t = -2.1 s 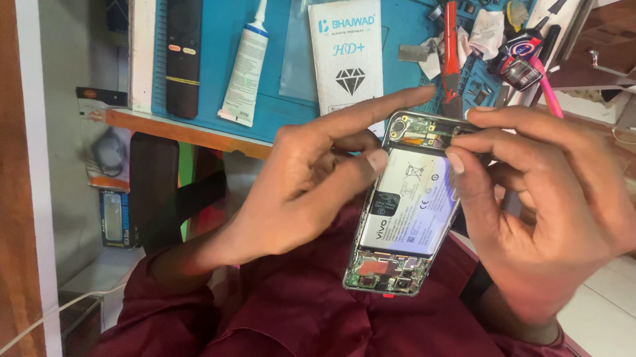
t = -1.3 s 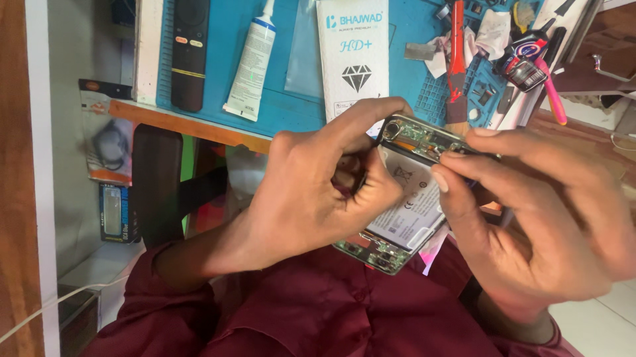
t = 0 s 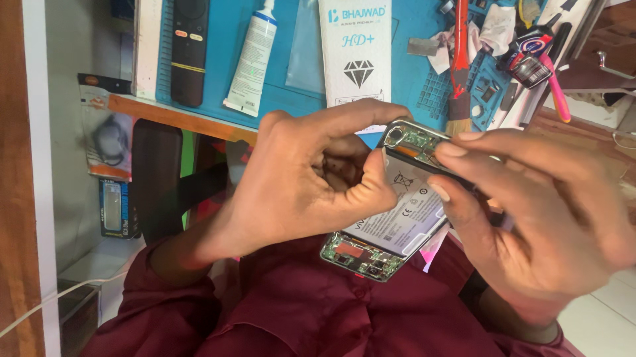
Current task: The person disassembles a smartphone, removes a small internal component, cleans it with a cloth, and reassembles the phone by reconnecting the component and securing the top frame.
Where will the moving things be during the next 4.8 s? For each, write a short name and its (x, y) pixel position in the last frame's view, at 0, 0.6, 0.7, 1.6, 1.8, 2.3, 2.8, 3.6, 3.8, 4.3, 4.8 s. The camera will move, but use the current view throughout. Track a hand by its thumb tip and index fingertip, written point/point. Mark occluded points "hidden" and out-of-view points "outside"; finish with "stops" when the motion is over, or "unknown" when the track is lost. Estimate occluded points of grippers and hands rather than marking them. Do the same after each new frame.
left hand: (384, 164)/(400, 113) (382, 162)/(409, 111) (385, 157)/(412, 111) (388, 159)/(414, 109) (385, 158)/(412, 115) (397, 158)/(416, 117) (392, 149)/(403, 107) (402, 153)/(417, 120) (397, 155)/(415, 124) (401, 153)/(415, 121) (401, 157)/(418, 126)
right hand: (436, 177)/(454, 155) (425, 162)/(435, 147) (426, 163)/(437, 148) (425, 165)/(437, 145) (424, 163)/(437, 143) (437, 171)/(450, 150) (440, 169)/(456, 148) (423, 142)/(445, 136) (423, 150)/(444, 139) (428, 151)/(447, 142) (438, 161)/(447, 151)

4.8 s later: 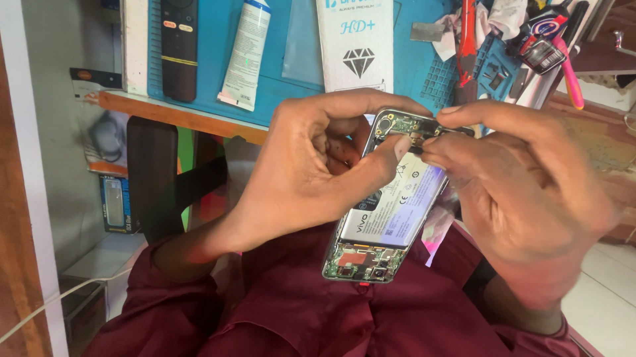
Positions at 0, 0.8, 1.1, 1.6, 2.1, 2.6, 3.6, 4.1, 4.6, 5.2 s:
left hand: (397, 152)/(416, 118) (411, 144)/(427, 120) (404, 141)/(423, 119) (399, 144)/(418, 113) (398, 149)/(418, 113) (396, 150)/(413, 113) (398, 152)/(412, 117) (392, 151)/(409, 115) (385, 147)/(400, 112) (376, 136)/(389, 93)
right hand: (438, 154)/(448, 144) (435, 139)/(446, 137) (437, 136)/(450, 135) (428, 146)/(449, 131) (422, 149)/(441, 134) (421, 150)/(440, 137) (418, 149)/(439, 136) (416, 155)/(434, 142) (442, 164)/(480, 117) (458, 145)/(467, 122)

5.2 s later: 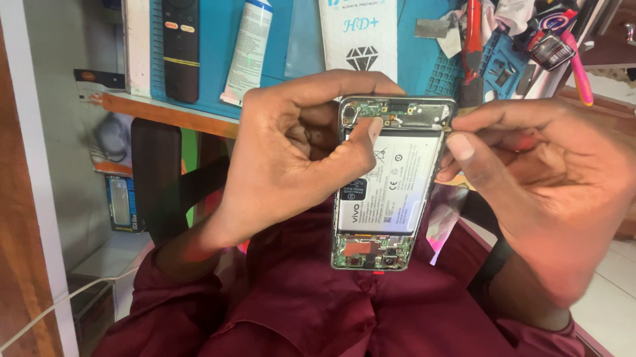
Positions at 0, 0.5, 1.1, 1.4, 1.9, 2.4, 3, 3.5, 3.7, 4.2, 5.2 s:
opened Vivo smartphone: (386, 183) (378, 184) (386, 182) (387, 179) (383, 183) (385, 182) (385, 188) (397, 195) (397, 195) (401, 200) (392, 182)
left hand: (377, 131)/(390, 87) (375, 132)/(387, 96) (380, 131)/(389, 95) (376, 136)/(385, 101) (374, 135)/(382, 101) (377, 135)/(386, 100) (380, 135)/(391, 104) (390, 145)/(405, 112) (392, 144)/(408, 110) (398, 149)/(411, 117) (382, 131)/(395, 96)
right hand: (462, 139)/(471, 115) (451, 143)/(460, 121) (459, 141)/(488, 110) (458, 146)/(492, 116) (455, 148)/(468, 120) (448, 152)/(470, 123) (454, 143)/(486, 113) (430, 168)/(455, 151) (424, 173)/(442, 153) (416, 201)/(405, 183) (430, 175)/(469, 121)

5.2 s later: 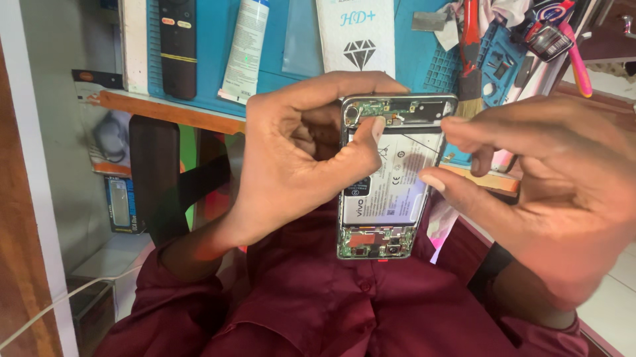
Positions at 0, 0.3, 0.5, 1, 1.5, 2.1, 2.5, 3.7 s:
opened Vivo smartphone: (391, 178) (391, 181) (392, 181) (390, 180) (403, 171) (402, 167) (401, 166) (399, 157)
left hand: (380, 128)/(392, 92) (382, 131)/(391, 97) (382, 135)/(390, 100) (383, 141)/(391, 101) (375, 144)/(387, 93) (385, 140)/(396, 86) (380, 140)/(392, 94) (420, 123)/(415, 71)
right hand: (429, 171)/(467, 116) (446, 163)/(489, 78) (454, 149)/(479, 80) (462, 139)/(446, 93) (460, 118)/(454, 86) (458, 112)/(435, 95) (466, 133)/(449, 91) (454, 116)/(445, 83)

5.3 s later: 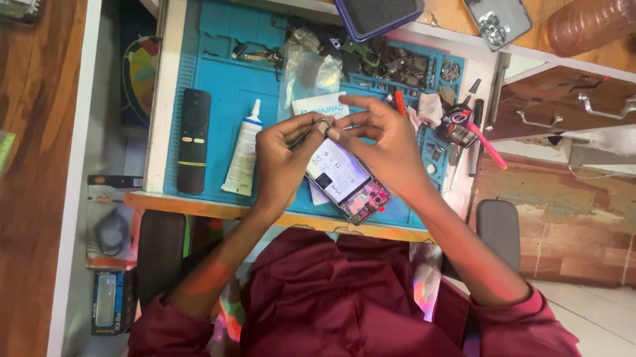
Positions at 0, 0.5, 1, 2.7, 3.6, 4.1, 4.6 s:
left hand: (324, 127)/(329, 121) (318, 128)/(321, 120) (319, 130)/(324, 122) (313, 125)/(321, 118) (309, 124)/(323, 121) (304, 122)/(319, 120) (316, 131)/(324, 124)
right hand: (331, 136)/(338, 97) outside outside unknown

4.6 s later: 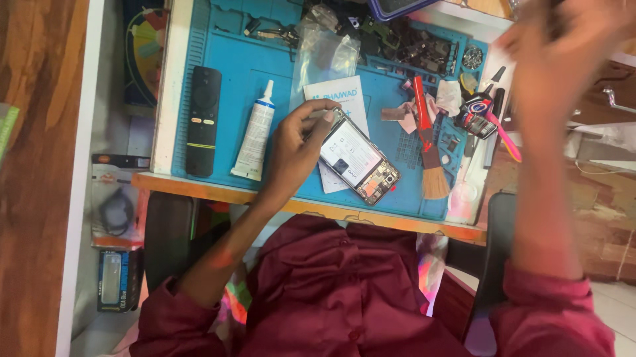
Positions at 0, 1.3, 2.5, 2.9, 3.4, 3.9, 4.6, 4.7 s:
opened Vivo smartphone: (353, 157) (436, 133) (453, 131) (447, 132) (441, 136) (433, 136) (374, 135) (363, 132)
left hand: (331, 116)/(339, 108) (372, 162)/(357, 151) (374, 175)/(372, 177) (375, 179)/(376, 156) (372, 179)/(372, 173) (368, 175)/(369, 171) (339, 177)/(340, 161) (330, 173)/(328, 157)
right hand: (496, 22)/(490, 24) (435, 155)/(441, 112) (391, 178)/(464, 121) (385, 178)/(449, 127) (386, 177)/(444, 126) (384, 176)/(437, 123) (362, 177)/(376, 123) (362, 171)/(371, 126)

